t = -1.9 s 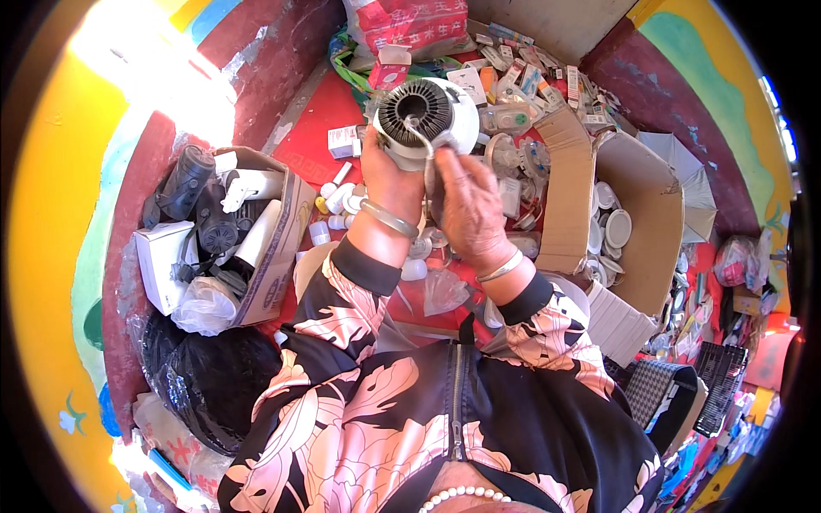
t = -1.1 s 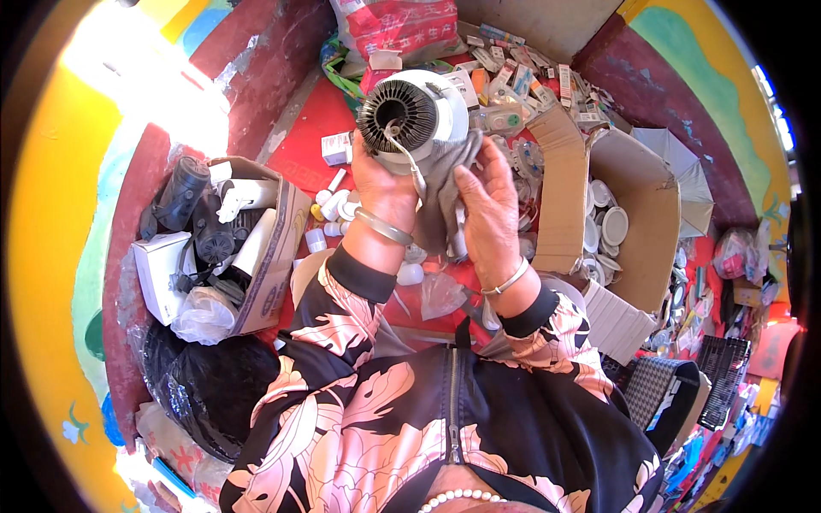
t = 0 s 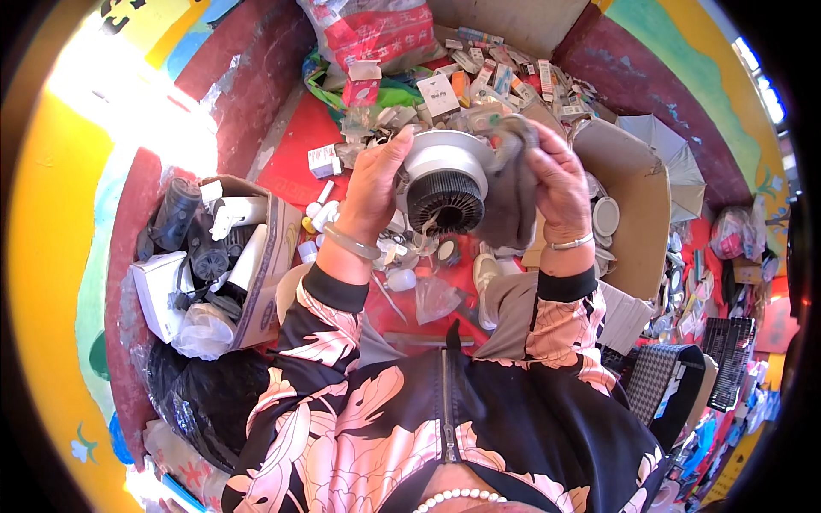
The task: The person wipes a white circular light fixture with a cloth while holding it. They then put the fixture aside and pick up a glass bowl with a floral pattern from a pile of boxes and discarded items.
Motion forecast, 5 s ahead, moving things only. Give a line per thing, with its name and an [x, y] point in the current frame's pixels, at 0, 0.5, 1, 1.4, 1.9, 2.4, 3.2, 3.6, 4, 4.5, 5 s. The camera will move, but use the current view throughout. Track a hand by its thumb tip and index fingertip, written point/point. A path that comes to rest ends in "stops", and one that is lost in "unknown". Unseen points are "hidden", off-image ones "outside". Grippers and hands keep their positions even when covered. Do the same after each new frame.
white round light fixture with black heat sink: [445, 182] [444, 198] [437, 228] [441, 177] [487, 125] [471, 134] [428, 146] [436, 156] [459, 190] [417, 146] [401, 137]
gray-brown cloth: [511, 186] [495, 224] [472, 236] [474, 220] [478, 194] [461, 215] [470, 203] [489, 196] [494, 169] [471, 198] [524, 165]
left hand: [403, 130]/[433, 144] [401, 127]/[433, 173] [444, 154]/[430, 190] [334, 112]/[374, 133] [386, 155]/[397, 176] [415, 146]/[436, 126] [365, 135]/[393, 115] [368, 131]/[403, 120] [413, 156]/[436, 157] [349, 133]/[379, 115] [353, 134]/[373, 114]
right hand: [527, 155]/[518, 124] [483, 186]/[473, 168] [460, 202]/[448, 187] [484, 166]/[480, 152] [534, 145]/[530, 134] [505, 157]/[499, 140] [490, 168]/[492, 141] [493, 177]/[504, 156] [509, 171]/[500, 152] [509, 171]/[500, 158] [549, 147]/[540, 138]

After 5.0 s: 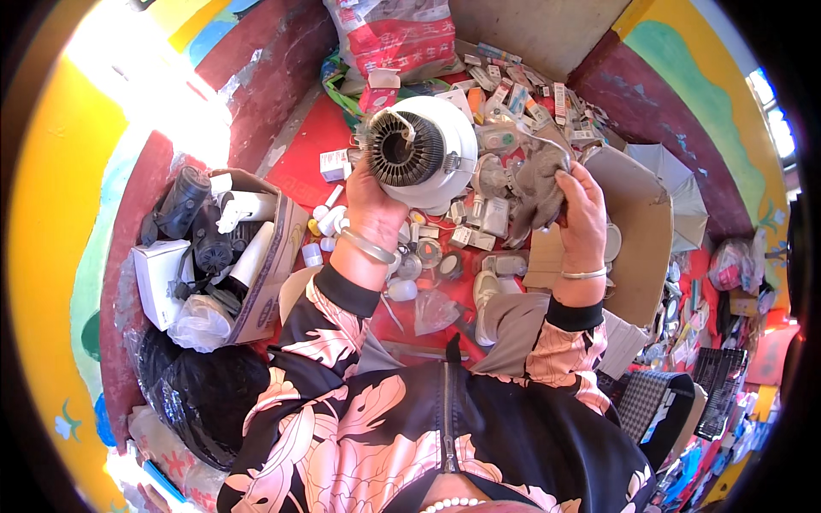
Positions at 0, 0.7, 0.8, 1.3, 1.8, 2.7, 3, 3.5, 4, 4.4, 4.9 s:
white round light fixture with black heat sink: [421, 151] [436, 172] [435, 174] [424, 186] [427, 191] [434, 199] [435, 197] [431, 187] [440, 197] stops
gray-brown cloth: [538, 190] [461, 159] [460, 161] [437, 170] [541, 195] [484, 208] [486, 219] [486, 200] [490, 226] [488, 214] [487, 214]
left hand: [373, 142]/[395, 125] [405, 154]/[433, 144] [407, 157]/[432, 145] [393, 155]/[419, 152] [395, 143]/[412, 156] [407, 156]/[432, 160] [402, 151]/[424, 154] [400, 155]/[422, 150] [407, 152]/[432, 156] [402, 148]/[421, 155] [403, 150]/[418, 157]
right hand: [563, 174]/[555, 164] [440, 212]/[451, 164] [437, 210]/[449, 164] [423, 244]/[424, 218] [608, 168]/[570, 152] [479, 199]/[478, 181] [486, 194]/[487, 179] [483, 195]/[483, 175] [487, 188]/[486, 182] [492, 186]/[483, 187] [498, 182]/[486, 186]

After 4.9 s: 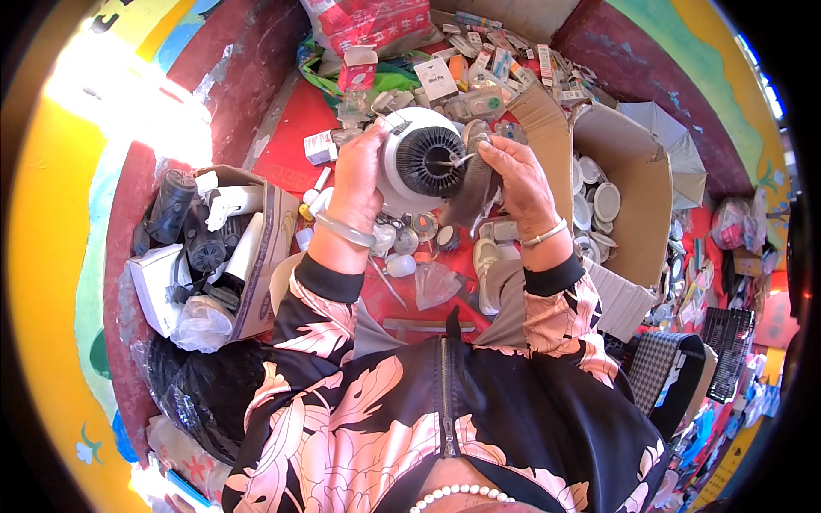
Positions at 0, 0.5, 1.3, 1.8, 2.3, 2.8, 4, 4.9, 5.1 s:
white round light fixture with black heat sink: [422, 160] [410, 147] [427, 162] [426, 160] [407, 143] [413, 144] [428, 161] [426, 155] [394, 135]
gray-brown cloth: [473, 177] [495, 144] [485, 185] [478, 180] [466, 170] [475, 184] [480, 181] [488, 168] [515, 132]
left hand: [379, 121]/[396, 126] [365, 118]/[392, 104] [386, 128]/[409, 123] [383, 125]/[408, 120] [360, 118]/[387, 106] [364, 116]/[392, 105] [386, 126]/[407, 125] [380, 122]/[406, 116] [345, 118]/[372, 105]
right hand: [482, 143]/[470, 149] [546, 124]/[522, 110] [491, 137]/[482, 137] [487, 140]/[474, 146] [485, 151]/[468, 135] [502, 135]/[483, 130] [487, 138]/[469, 137] [516, 131]/[507, 121] [560, 128]/[541, 111]

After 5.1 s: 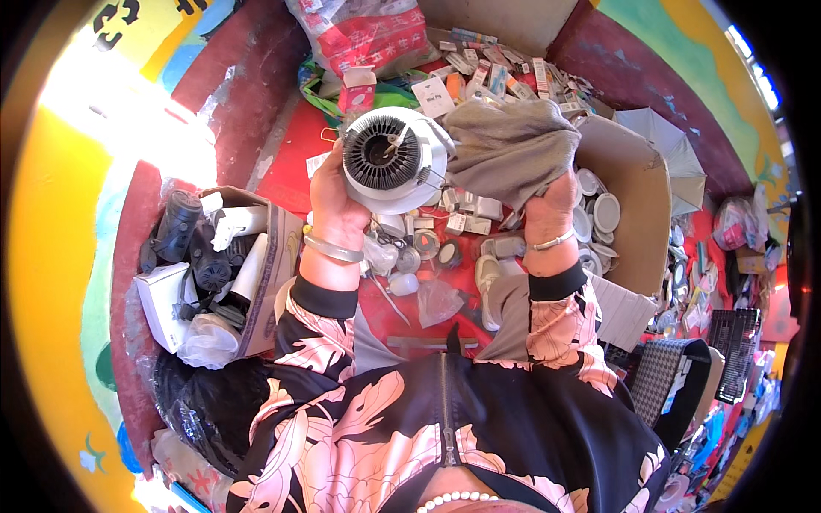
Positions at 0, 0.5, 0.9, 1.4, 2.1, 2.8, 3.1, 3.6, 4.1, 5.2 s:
white round light fixture with black heat sink: [391, 158] [395, 164] [409, 174] [409, 171] [385, 160] [360, 144] [354, 145] [350, 146] [312, 161] [304, 155]
gray-brown cloth: [509, 150] [477, 159] [475, 191] [471, 207] [447, 210] [448, 211] [417, 219] [420, 233] [453, 245] [414, 256]
left hand: [344, 142]/[370, 129] [349, 142]/[378, 130] [363, 141]/[394, 131] [358, 141]/[390, 128] [331, 137]/[358, 126] [308, 137]/[334, 118] [304, 138]/[327, 119] [301, 144]/[321, 123] [272, 169]/[286, 149] [262, 166]/[271, 140]
right hand: [554, 144]/[534, 129] [499, 152]/[485, 128] [471, 165]/[474, 147] [493, 149]/[472, 150] [471, 173]/[446, 171] [473, 172]/[451, 178] [443, 203]/[423, 197] [420, 225]/[405, 205] [472, 184]/[449, 193] [422, 210]/[394, 223]

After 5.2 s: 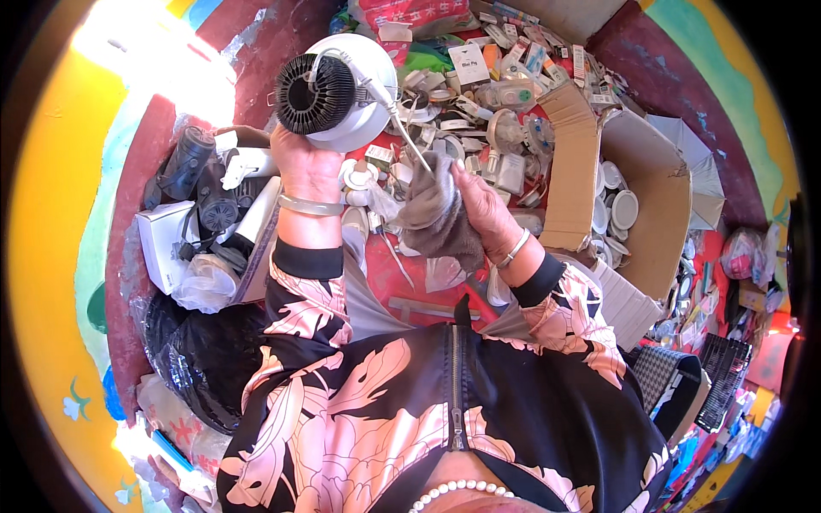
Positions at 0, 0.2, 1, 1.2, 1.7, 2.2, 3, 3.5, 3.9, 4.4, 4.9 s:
white round light fixture with black heat sink: [335, 94] [339, 93] [358, 99] [340, 91] [376, 112] [437, 119] [430, 107] [373, 97] [364, 93] [369, 98] [354, 96]
gray-brown cloth: [439, 212] [435, 207] [455, 196] [446, 191] [517, 140] [467, 150] [458, 146] [422, 172] [441, 155] [469, 137] [569, 122]
left hand: [288, 100]/[302, 74] [293, 99]/[309, 74] [311, 99]/[330, 76] [300, 98]/[318, 72] [323, 100]/[346, 85] [416, 106]/[441, 112] [411, 100]/[426, 91] [351, 92]/[368, 82] [343, 91]/[359, 81] [350, 92]/[361, 85] [311, 93]/[324, 84]
right hand: [455, 165]/[422, 174] [468, 157]/[433, 160] [480, 141]/[455, 151] [453, 176]/[438, 151] [547, 118]/[532, 107] [479, 142]/[484, 126] [483, 163]/[470, 133] [453, 217]/[457, 202] [480, 171]/[476, 157] [530, 136]/[524, 110] [611, 121]/[613, 104]

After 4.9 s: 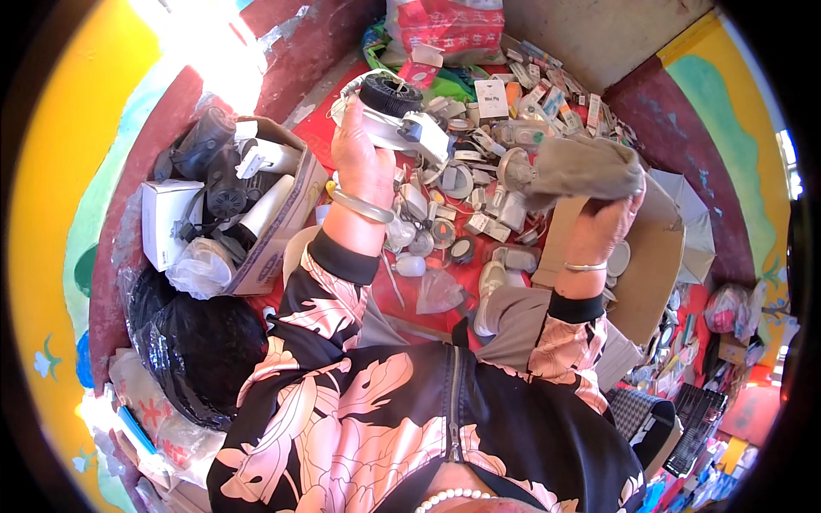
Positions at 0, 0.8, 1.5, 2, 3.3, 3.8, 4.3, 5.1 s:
white round light fixture with black heat sink: [390, 112] [442, 126] [443, 121] [432, 111] [448, 102] [475, 120] [482, 127] [476, 127]
gray-brown cloth: [584, 171] [466, 171] [487, 176] [483, 188] [487, 203] [478, 229] stops
left hand: [351, 99]/[363, 93] [420, 113]/[439, 110] [440, 114]/[433, 103] [439, 109]/[427, 102] [447, 112]/[443, 95] [475, 136]/[469, 117] [484, 146]/[476, 129] [478, 141]/[471, 131]
right hand: [622, 175]/[626, 159] [475, 170]/[493, 138] [509, 164]/[518, 136] [493, 161]/[493, 140] [521, 162]/[515, 148] [494, 176]/[489, 161] [495, 178]/[488, 168] [492, 184]/[486, 171]

